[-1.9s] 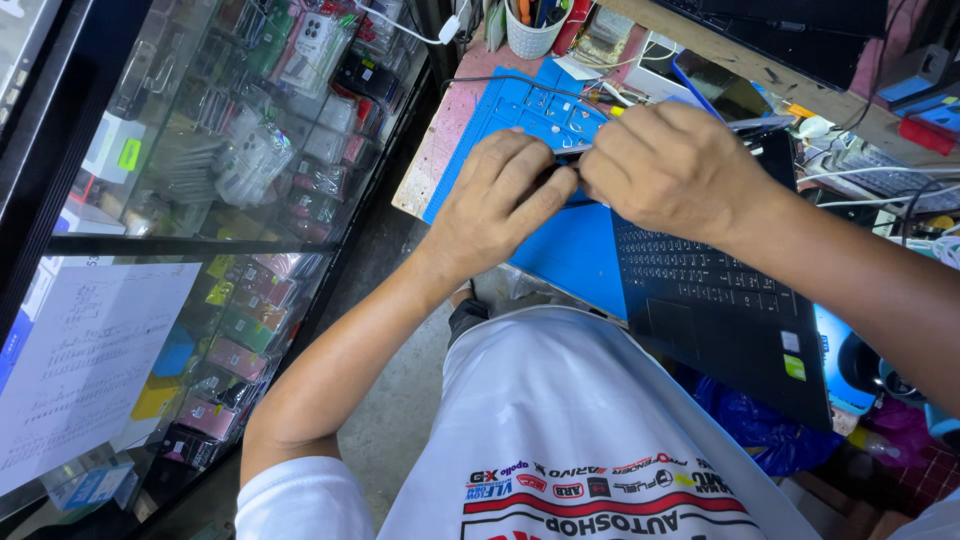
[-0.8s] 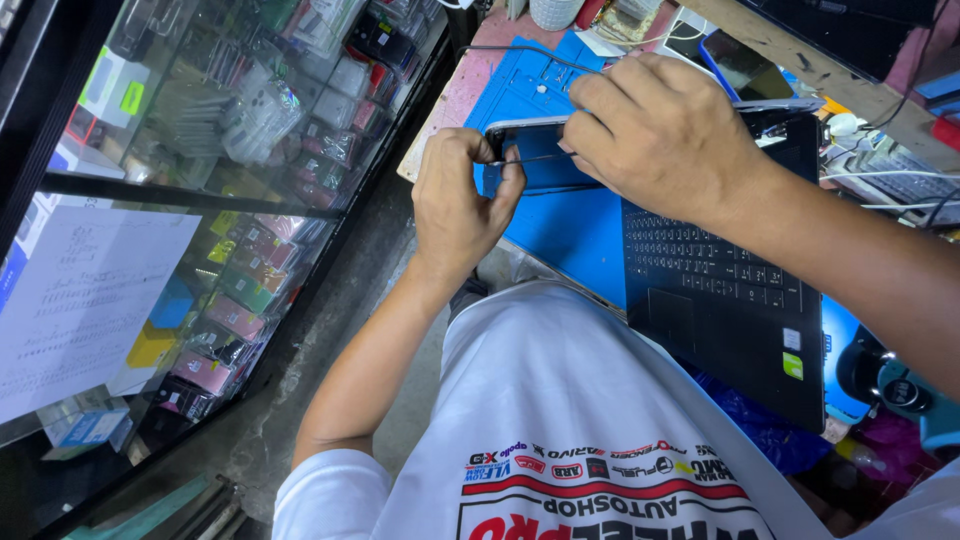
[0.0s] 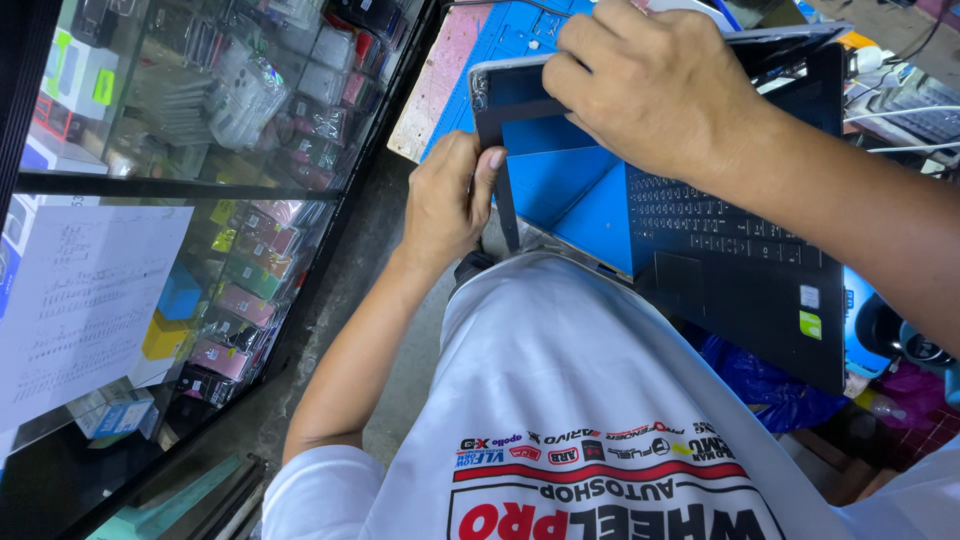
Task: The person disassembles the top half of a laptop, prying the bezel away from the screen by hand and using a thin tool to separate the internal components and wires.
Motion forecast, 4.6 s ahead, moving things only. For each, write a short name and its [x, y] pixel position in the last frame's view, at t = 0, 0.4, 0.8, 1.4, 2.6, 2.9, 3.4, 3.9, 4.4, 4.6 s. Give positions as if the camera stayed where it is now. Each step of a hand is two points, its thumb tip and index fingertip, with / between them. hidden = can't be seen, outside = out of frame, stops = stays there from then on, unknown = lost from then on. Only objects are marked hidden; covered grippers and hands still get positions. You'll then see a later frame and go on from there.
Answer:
black laptop: [705, 218] [736, 202] [765, 187] [784, 144] [759, 156] [748, 157] [816, 130] [785, 115] [783, 130] [777, 133]
thin black screen bezel: [525, 114] [610, 178] [383, 296] [508, 247] [521, 240] [518, 250] [493, 193] [482, 250] [452, 218] [506, 158]
left hand: [496, 150]/[487, 144] [467, 227]/[475, 216] [243, 188]/[291, 196] [501, 68]/[512, 56] [487, 54]/[484, 62] [480, 63]/[480, 69] [329, 98]/[365, 136] [301, 204]/[350, 238] [268, 203]/[328, 204] [303, 152]/[371, 165]

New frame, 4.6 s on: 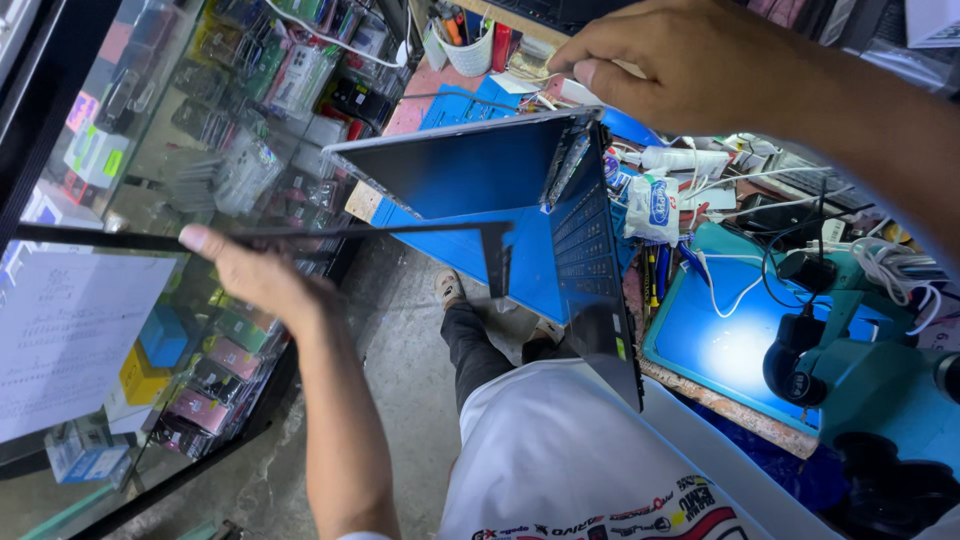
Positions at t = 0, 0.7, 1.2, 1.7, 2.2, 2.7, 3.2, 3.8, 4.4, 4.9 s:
black laptop: [562, 210] [572, 214] [572, 211] [590, 221] [584, 222] [579, 215] [549, 220] [544, 221] [537, 222] [545, 243]
thin black screen bezel: [382, 233] [459, 143] [481, 152] [506, 165] [544, 140] [538, 139] [504, 140] [462, 150] [458, 152] [415, 158]
left hand: [192, 237]/[262, 244] [285, 191]/[336, 192] [399, 195]/[380, 213] [432, 196]/[409, 201] [498, 146]/[505, 109] [508, 158]/[525, 118] [456, 166]/[458, 131] [398, 175]/[366, 156] [401, 177]/[367, 157] [400, 169]/[372, 148]
right hand: [593, 80]/[568, 65] [581, 128]/[577, 96] [577, 128]/[577, 88] [616, 150]/[628, 112] [601, 144]/[601, 119] [579, 151]/[571, 114] [577, 149]/[550, 93] [567, 142]/[539, 121] [553, 149]/[539, 126] [432, 166]/[422, 133]

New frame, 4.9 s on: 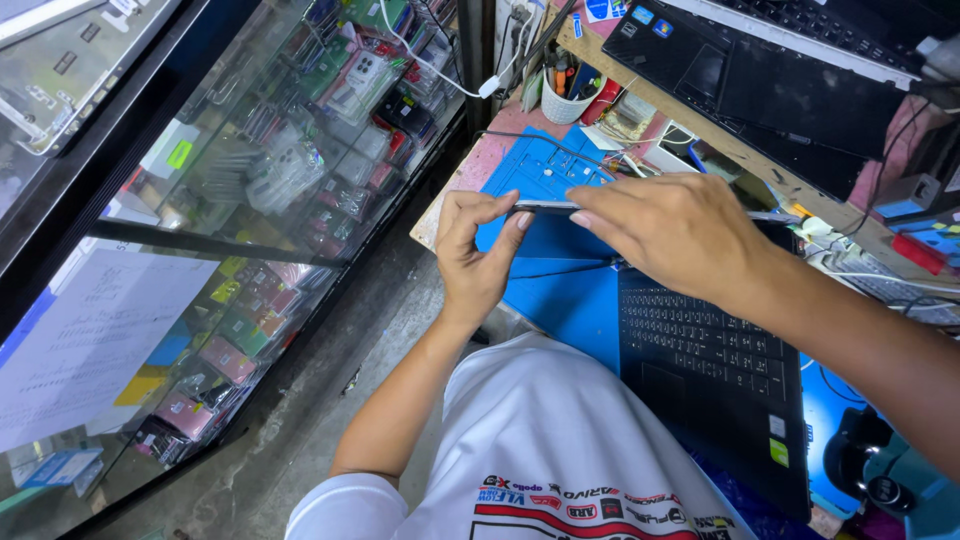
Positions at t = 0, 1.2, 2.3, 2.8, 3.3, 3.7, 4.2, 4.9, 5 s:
black laptop: [690, 330] [697, 330] [706, 321] [724, 328] [716, 327] [711, 328] [661, 287] [657, 339] [627, 326]
thin black screen bezel: [558, 214] [577, 217] [630, 220] [667, 231] [682, 233] [694, 234] [599, 201] [693, 261] [684, 253]
left hand: [527, 218]/[513, 195] [550, 217]/[549, 199] [620, 229]/[589, 216] [652, 236]/[625, 226] [669, 235]/[641, 226] [683, 237]/[646, 232] [474, 214]/[483, 189] [589, 188]/[569, 192] [612, 180]/[583, 176]
right hand: [584, 229]/[579, 194] [600, 230]/[602, 197] [658, 241]/[659, 216] [695, 250]/[685, 223] [715, 253]/[709, 227] [713, 253]/[707, 222] [690, 217]/[711, 196] [789, 329]/[784, 331] [764, 345]/[752, 338]

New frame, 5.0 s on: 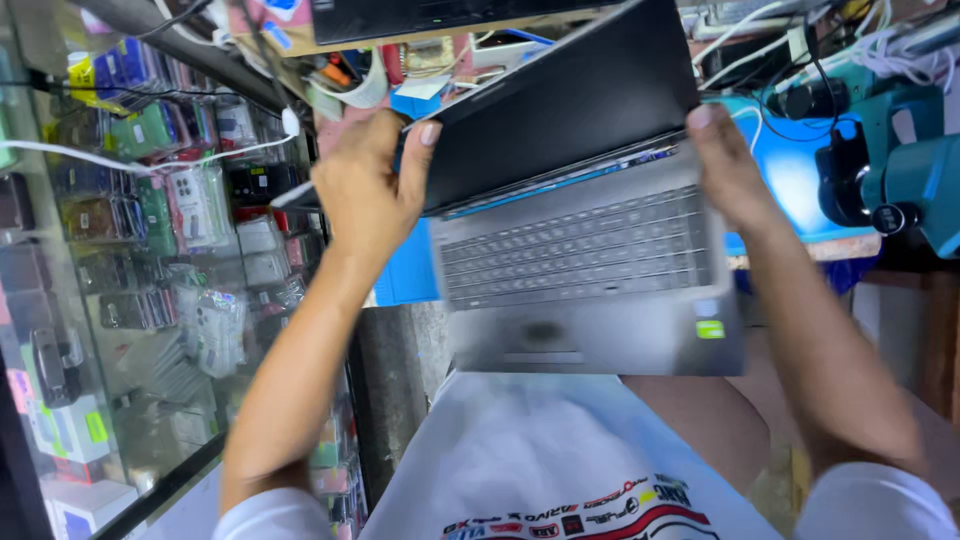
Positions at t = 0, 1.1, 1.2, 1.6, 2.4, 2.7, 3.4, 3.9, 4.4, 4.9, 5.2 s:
black laptop: [567, 218] [532, 203] [525, 203] [511, 205] [532, 212] [524, 217] [500, 221] [482, 222] [476, 222] [464, 231] [463, 233]
thin black screen bezel: [555, 108] [560, 128] [558, 127] [546, 128] [583, 134] [574, 128] [489, 141] [450, 144] [433, 152] [499, 138] [508, 139]
left hand: [425, 124]/[400, 140] [514, 137]/[471, 140] [515, 136]/[473, 139] [526, 133]/[516, 98] [576, 137]/[559, 127] [573, 131]/[559, 119] [468, 147]/[455, 132] [436, 155]/[422, 142] [417, 160]/[405, 147] [355, 180]/[352, 157] [358, 181]/[359, 157]
right hand: [694, 116]/[680, 108] [677, 130]/[693, 81] [648, 126]/[657, 80] [608, 133]/[608, 107] [615, 147]/[618, 117] [598, 132]/[601, 116] [504, 144]/[513, 134] [467, 149]/[473, 134] [449, 162]/[453, 142] [375, 178]/[377, 160] [367, 178]/[376, 154]

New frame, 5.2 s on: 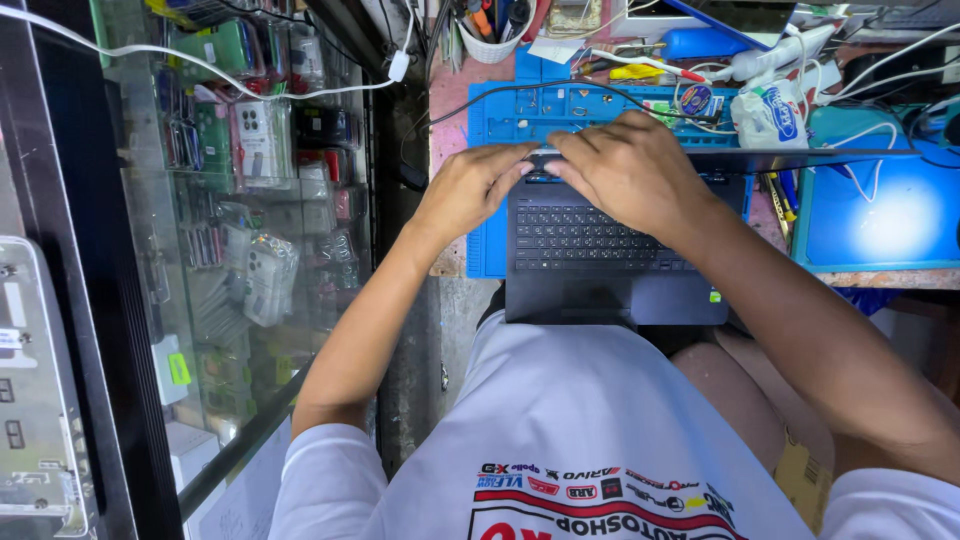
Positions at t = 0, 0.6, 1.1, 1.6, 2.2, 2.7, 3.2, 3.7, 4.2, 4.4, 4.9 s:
black laptop: [612, 237] [625, 228] [621, 231] [611, 232] [580, 207] stops
thin black screen bezel: [720, 158] [746, 160] [759, 158] [679, 146] stops
brown padded office chair: [735, 397] [735, 397] [735, 397] [735, 397] [733, 468] [670, 484] [641, 438] [554, 389] [537, 346] [541, 335] [556, 362]
left hand: [529, 170]/[533, 146] [528, 174]/[534, 149] [526, 171]/[529, 156] [494, 191]/[488, 169] [616, 428]/[613, 421] outside outside [480, 400]/[451, 387] [467, 378]/[441, 376] [479, 373]/[453, 372] [510, 336]/[491, 330]
right hand: [552, 172]/[566, 149] [554, 161]/[574, 149] [566, 167]/[564, 137] [680, 381]/[675, 374] [698, 461]/[703, 462] [628, 513]/[609, 485] [577, 408]/[581, 396] [617, 286]/[617, 278] [566, 235]/[568, 231] [563, 225]/[564, 222] [547, 207]/[545, 205]

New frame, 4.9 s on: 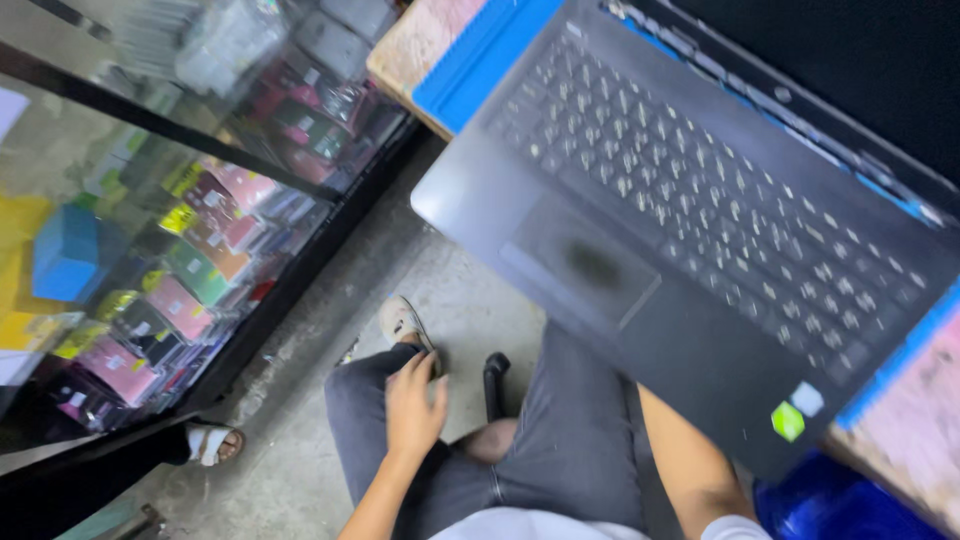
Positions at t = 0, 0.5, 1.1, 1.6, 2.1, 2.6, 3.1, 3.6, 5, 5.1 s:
translucent white plastic bag: hidden [467, 312] [556, 335] [629, 353] stops
clear packet of colourful combs: hidden [596, 264] [609, 291] [618, 308] [626, 326] [601, 319] [469, 372] [376, 408] [270, 494] [263, 492]
left hand: [445, 384]/[431, 359] [463, 323]/[484, 324] [466, 370]/[457, 349] [485, 416]/[481, 394] [487, 450]/[485, 420] [471, 434]/[467, 414] [461, 402]/[444, 368] [346, 416]/[345, 402] [234, 530]/[237, 514] outside/[227, 527]
right hand: [601, 290]/[599, 288] [485, 448]/[492, 437] [599, 346]/[610, 326] [613, 319]/[630, 289] [626, 319]/[634, 314] [637, 341]/[633, 330] [488, 355]/[470, 326] [442, 411]/[428, 386] [307, 526]/[312, 493] [305, 517]/[312, 483]

